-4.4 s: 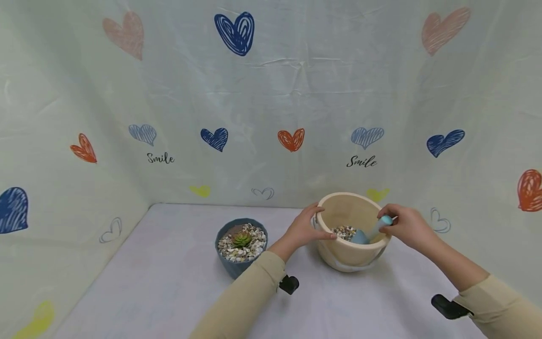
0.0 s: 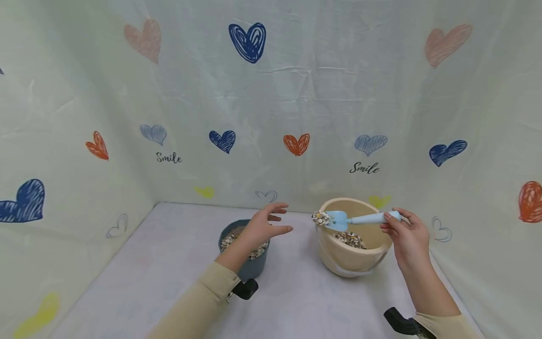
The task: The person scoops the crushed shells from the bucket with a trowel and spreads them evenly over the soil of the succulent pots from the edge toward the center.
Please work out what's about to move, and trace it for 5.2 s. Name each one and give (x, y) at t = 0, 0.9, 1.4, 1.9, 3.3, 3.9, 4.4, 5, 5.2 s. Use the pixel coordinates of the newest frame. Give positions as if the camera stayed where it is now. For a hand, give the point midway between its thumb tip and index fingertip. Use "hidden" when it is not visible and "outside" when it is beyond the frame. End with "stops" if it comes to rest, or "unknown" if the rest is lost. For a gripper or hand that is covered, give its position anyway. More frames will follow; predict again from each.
light blue trowel: (357, 220) (294, 218) (270, 222) (261, 221) (251, 217) (251, 215) (252, 214) (255, 212) (256, 211)
left hand: (289, 217) (233, 217) (226, 237) (230, 240) stops
right hand: (388, 212) (319, 208) (291, 209) (277, 207) (255, 198) (257, 196) (257, 195) (260, 193) (262, 192)

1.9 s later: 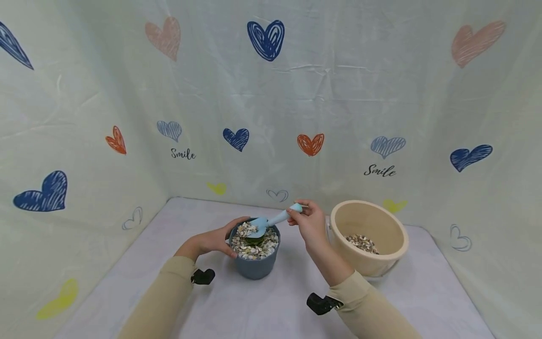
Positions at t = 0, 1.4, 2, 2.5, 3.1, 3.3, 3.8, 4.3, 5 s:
light blue trowel: (273, 220) (263, 216) (263, 214) (264, 213) (267, 212) (268, 211) (278, 209) (310, 207) (361, 209)
right hand: (289, 207) (268, 197) (269, 195) (270, 194) (272, 193) (275, 192) (287, 191) (321, 191) (381, 196)

